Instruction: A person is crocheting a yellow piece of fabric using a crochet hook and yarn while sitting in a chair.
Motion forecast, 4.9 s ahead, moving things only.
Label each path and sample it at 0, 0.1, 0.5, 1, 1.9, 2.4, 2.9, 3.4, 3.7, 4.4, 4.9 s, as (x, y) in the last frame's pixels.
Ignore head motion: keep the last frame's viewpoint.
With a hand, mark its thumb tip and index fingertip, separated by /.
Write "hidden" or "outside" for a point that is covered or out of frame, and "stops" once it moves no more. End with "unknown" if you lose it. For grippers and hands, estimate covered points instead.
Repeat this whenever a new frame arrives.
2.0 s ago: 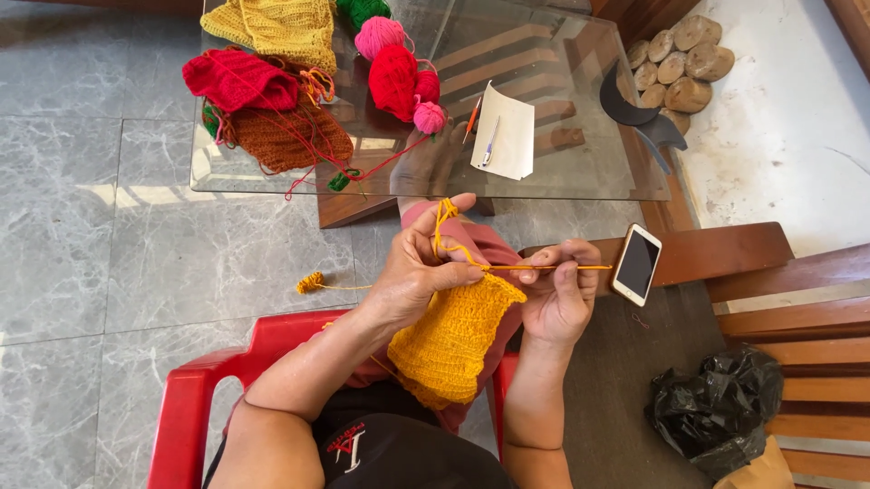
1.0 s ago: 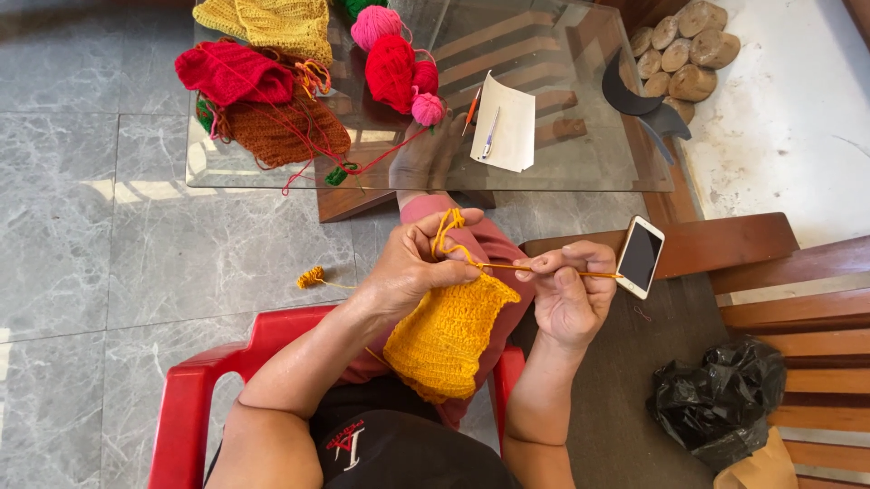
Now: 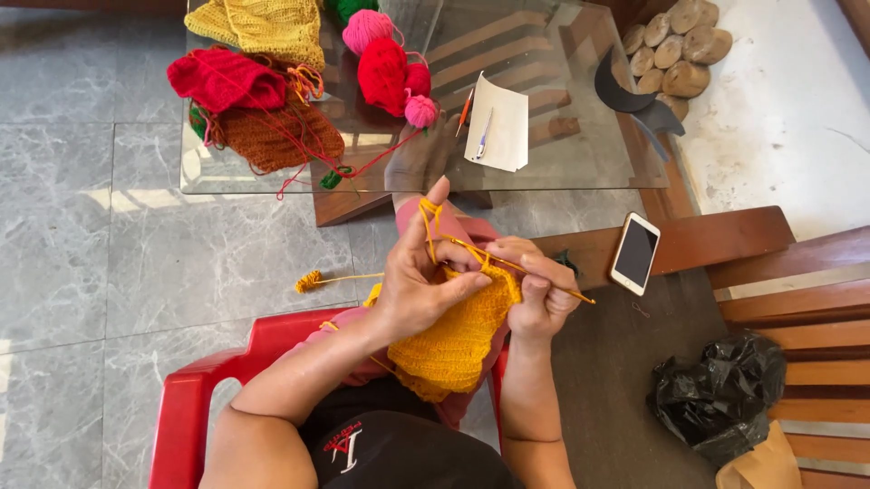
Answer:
yellow crochet piece: (449, 337) (449, 336) (459, 324) (459, 324) (442, 332) (434, 332) (438, 333) (439, 335) (435, 333) (428, 330) (453, 321)
gold crochet hook: (523, 270) (524, 271) (551, 267) (541, 260) (540, 262) (542, 269) (539, 289) (503, 288) (494, 280) (548, 284) (542, 263)
left hand: (491, 282)/(442, 184) (489, 279)/(436, 188) (450, 236)/(388, 170) (450, 292)/(450, 173) (476, 279)/(453, 180) (459, 281)/(459, 197) (465, 274)/(465, 204) (467, 258)/(460, 198) (474, 267)/(461, 196) (466, 275)/(468, 213) (437, 248)/(434, 250)
right hand: (542, 283)/(521, 264) (535, 284)/(520, 265) (583, 274)/(565, 261) (567, 257)/(551, 252) (569, 260)/(543, 251) (568, 264)/(542, 261) (544, 292)/(521, 280) (494, 296)/(497, 274) (486, 308)/(486, 287) (575, 290)/(556, 283) (571, 259)/(545, 262)

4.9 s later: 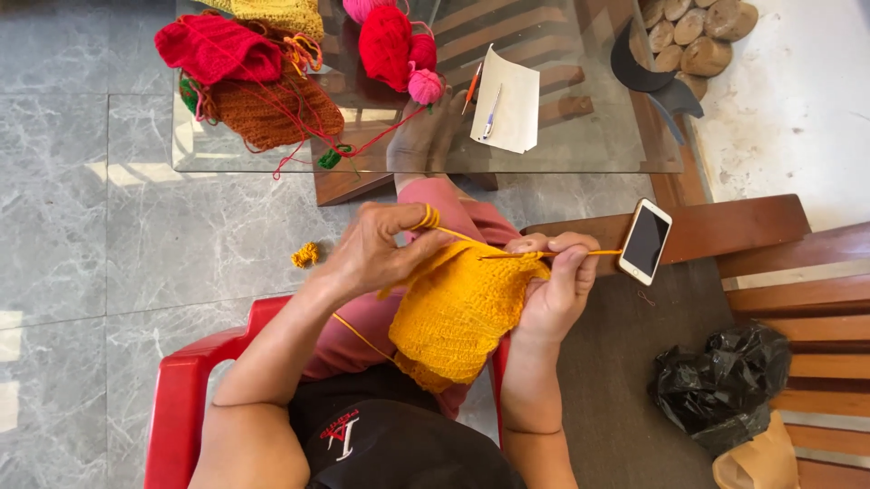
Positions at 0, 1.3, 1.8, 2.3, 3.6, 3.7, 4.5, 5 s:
yellow crochet piece: (455, 312) (435, 330) (439, 328) (456, 313) (448, 340) (447, 334) (435, 331) (431, 328)
gold crochet hook: (551, 254) (551, 298) (567, 278) (548, 255) (518, 276) (539, 288) (560, 303) (560, 277)
left hand: (440, 236)/(437, 238) (476, 257)/(475, 192) (483, 262)/(491, 214) (444, 237)/(425, 240) (502, 269)/(446, 161) (494, 273)/(449, 160) (477, 274)/(472, 170) (476, 267)/(474, 180)
right hand: (582, 251)/(554, 253) (559, 309)/(542, 286) (591, 287)/(563, 273) (574, 252)/(548, 249) (516, 290)/(519, 279) (529, 286)/(522, 274) (578, 316)/(558, 297) (597, 282)/(570, 273)

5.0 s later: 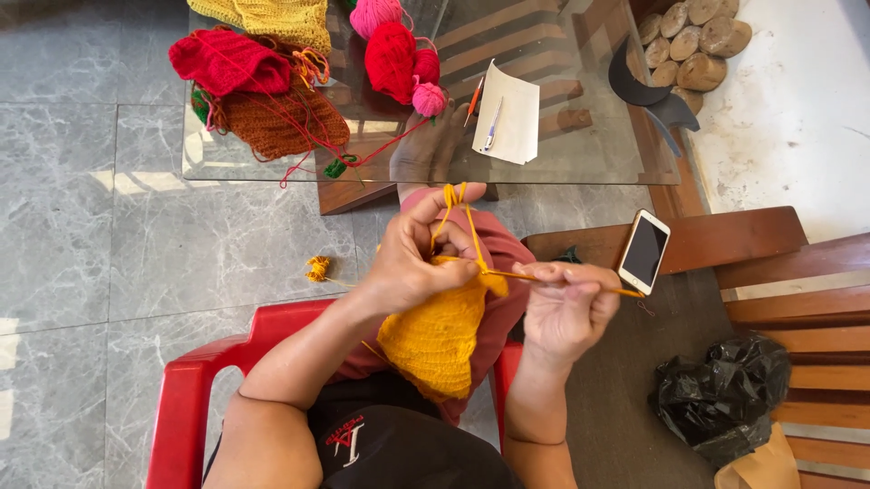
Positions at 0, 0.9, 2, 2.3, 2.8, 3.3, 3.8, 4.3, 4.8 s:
gold crochet hook: (561, 283) (549, 283) (533, 296) (503, 295) (545, 317) (529, 279) (530, 292) (506, 279) (564, 304)
left hand: (479, 272)/(477, 188) (495, 281)/(496, 201) (468, 257)/(466, 249) (489, 274)/(482, 201) (481, 265)/(480, 230) (500, 288)/(482, 185) (499, 284)/(455, 172) (495, 284)/(451, 176) (488, 288)/(469, 176)
right hand: (597, 287)/(571, 279) (575, 291)/(551, 273) (534, 300)/(521, 286) (488, 314)/(500, 294) (553, 333)/(540, 309) (549, 295)/(525, 275) (517, 302)/(509, 277) (496, 297)/(502, 279) (586, 317)/(561, 300)

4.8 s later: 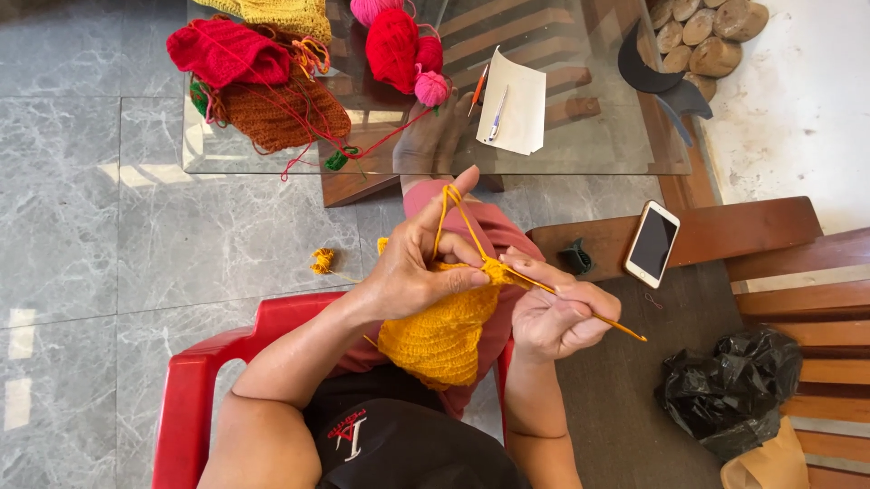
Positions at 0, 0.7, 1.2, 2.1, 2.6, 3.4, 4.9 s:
yellow crochet piece: (438, 331) (444, 332) (458, 311) (446, 339) (447, 331) (440, 332) (440, 332)
gold crochet hook: (568, 302) (538, 280) (563, 271) (540, 302) (565, 289) stops
left hand: (490, 285)/(471, 170) (496, 287)/(483, 177) (436, 206)/(406, 220) (500, 280)/(451, 163) (487, 270)/(457, 169) (487, 286)/(493, 193) (480, 283)/(484, 180)
right hand: (590, 316)/(565, 298) (562, 286)/(538, 273) (599, 264)/(571, 270) (530, 292)/(524, 287) (586, 296)/(560, 281) (596, 304)/(569, 292) (596, 301)/(569, 290)

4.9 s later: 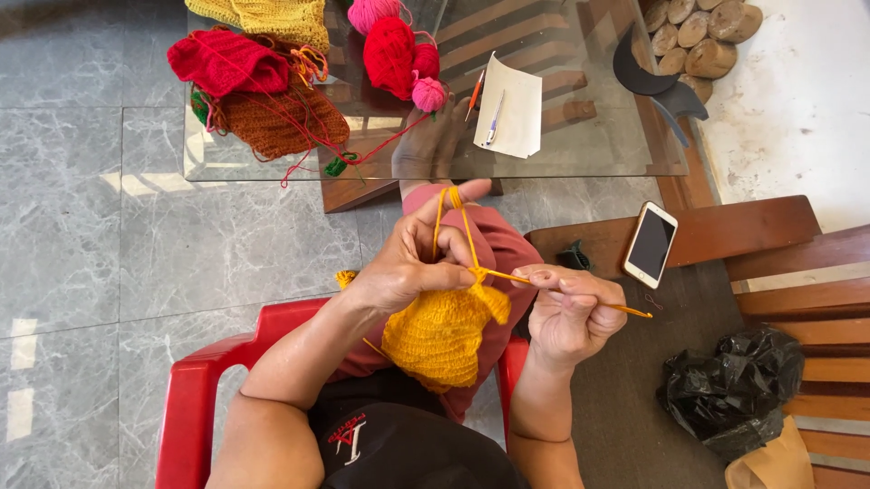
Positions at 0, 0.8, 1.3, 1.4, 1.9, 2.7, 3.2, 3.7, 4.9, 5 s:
yellow crochet piece: (438, 333) (447, 334) (441, 334) (438, 336) (433, 334) (446, 333) (466, 316) (465, 320) stops
gold crochet hook: (564, 292) (569, 295) (572, 298) (571, 301) (556, 309) (538, 272) (540, 256) (534, 265) (545, 281) (559, 278)
left hand: (477, 284)/(480, 183) (491, 278)/(470, 183) (484, 290)/(491, 194) (488, 288)/(493, 196) (461, 284)/(490, 229) (497, 282)/(482, 192) (474, 268)/(464, 180) (441, 238)/(462, 250) (511, 287)/(500, 209) (509, 284)/(503, 214)
right hand: (592, 301)/(566, 290) (595, 306)/(570, 293) (596, 312)/(571, 298) (589, 313)/(567, 298) (571, 328)/(551, 310) (555, 279)/(533, 269) (566, 249)/(542, 252) (557, 250)/(538, 256) (520, 284)/(548, 283) (583, 296)/(570, 279)

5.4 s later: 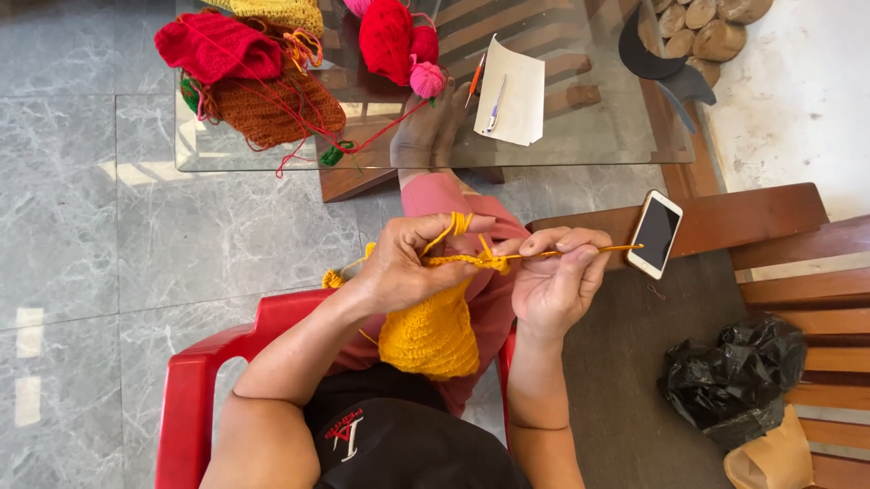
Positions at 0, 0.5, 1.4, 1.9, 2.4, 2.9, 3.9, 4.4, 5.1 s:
yellow crochet piece: (431, 323) (426, 327) (437, 325) (451, 306) (425, 319) (422, 321) (444, 327) (450, 308) (454, 318)
gold crochet hook: (561, 253) (563, 265) (565, 259) (500, 268) (535, 303) (554, 298) (532, 251) (531, 252) (523, 269)
left hand: (486, 264)/(499, 214) (479, 272)/(499, 228) (482, 253)/(491, 220) (486, 240)/(471, 188) (473, 252)/(473, 219) (467, 255)/(473, 227) (500, 272)/(497, 211) (485, 247)/(481, 182) (488, 272)/(492, 206)
right hand: (595, 252)/(568, 246) (586, 268)/(558, 259) (581, 260)/(553, 252) (488, 292)/(493, 270) (539, 322)/(532, 293) (564, 312)/(545, 293) (558, 244)/(534, 246) (556, 251)/(533, 248) (522, 279)/(517, 262)

